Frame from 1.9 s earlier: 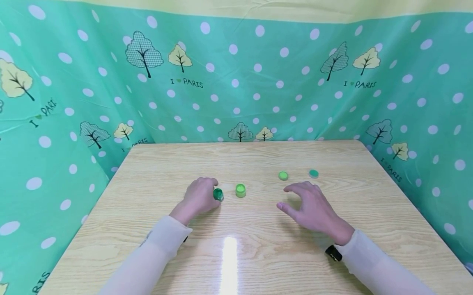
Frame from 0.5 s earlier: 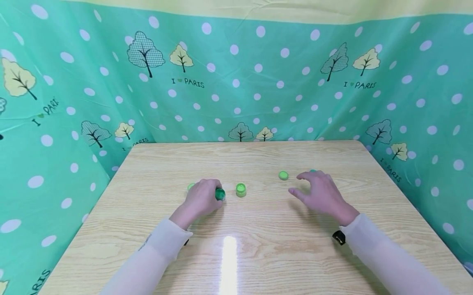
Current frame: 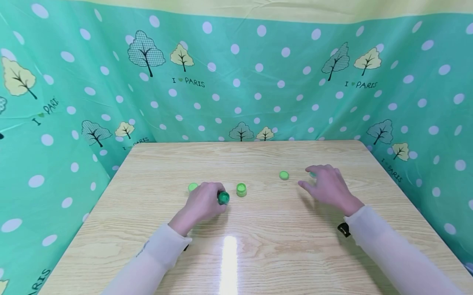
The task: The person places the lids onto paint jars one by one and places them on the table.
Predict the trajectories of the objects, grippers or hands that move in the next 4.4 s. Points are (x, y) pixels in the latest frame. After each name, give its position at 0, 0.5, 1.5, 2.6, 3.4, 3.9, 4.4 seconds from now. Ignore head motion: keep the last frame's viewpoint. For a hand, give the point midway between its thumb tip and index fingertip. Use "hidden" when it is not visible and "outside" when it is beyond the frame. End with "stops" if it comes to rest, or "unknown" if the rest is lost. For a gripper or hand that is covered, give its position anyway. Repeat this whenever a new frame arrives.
dark green paint jar: (223, 198) (227, 201) (237, 205) (243, 208) stops
dark green jar lid: (313, 175) (313, 175) (313, 172) (315, 171) (309, 174) (304, 175) (298, 179)
left hand: (221, 203) (224, 207) (232, 214) (237, 216) stops
right hand: (302, 177) (307, 173) (311, 171) (312, 171) (306, 174) (301, 177) (293, 181)

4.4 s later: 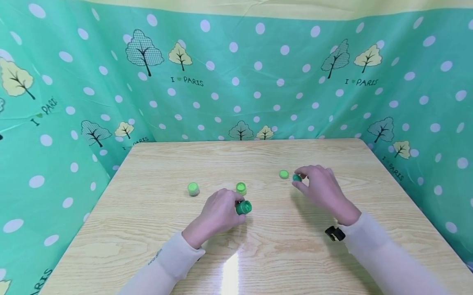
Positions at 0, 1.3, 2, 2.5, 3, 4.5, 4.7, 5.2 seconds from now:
dark green jar lid: (297, 178) (273, 194) (267, 200) (263, 204) (259, 207) stops
right hand: (292, 180) (268, 196) (262, 203) (257, 207) (254, 209) (252, 212) stops

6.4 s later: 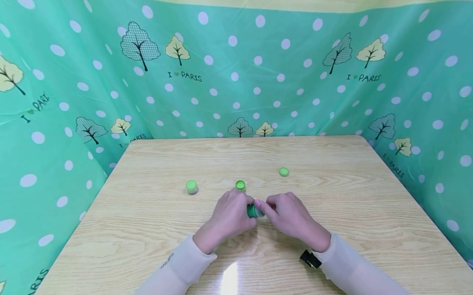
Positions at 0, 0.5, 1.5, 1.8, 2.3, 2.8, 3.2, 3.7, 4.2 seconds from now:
right hand: (263, 212) (265, 210) (253, 211) (253, 212) (253, 213) (253, 211) (255, 213) (258, 212) (254, 208)

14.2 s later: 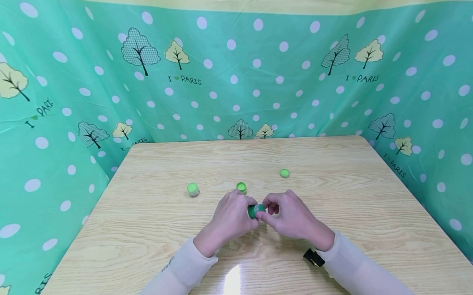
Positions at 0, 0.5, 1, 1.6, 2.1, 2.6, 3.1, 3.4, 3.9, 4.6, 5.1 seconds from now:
dark green paint jar: (252, 212) (252, 211) (252, 209) (245, 199) (228, 186) (223, 183) (222, 189) (222, 191) hidden hidden hidden
dark green jar lid: (259, 210) (260, 209) (258, 207) (248, 196) (229, 184) (223, 180) (222, 186) (221, 187) hidden hidden hidden
left hand: (253, 218) (251, 219) (252, 214) (244, 205) (228, 189) (220, 186) (217, 191) (217, 189) (232, 186) (239, 190) (238, 195)
right hand: (257, 216) (257, 215) (257, 209) (263, 207) (266, 208) (269, 209) (269, 209) (269, 209) (270, 208) (273, 204) (273, 203)

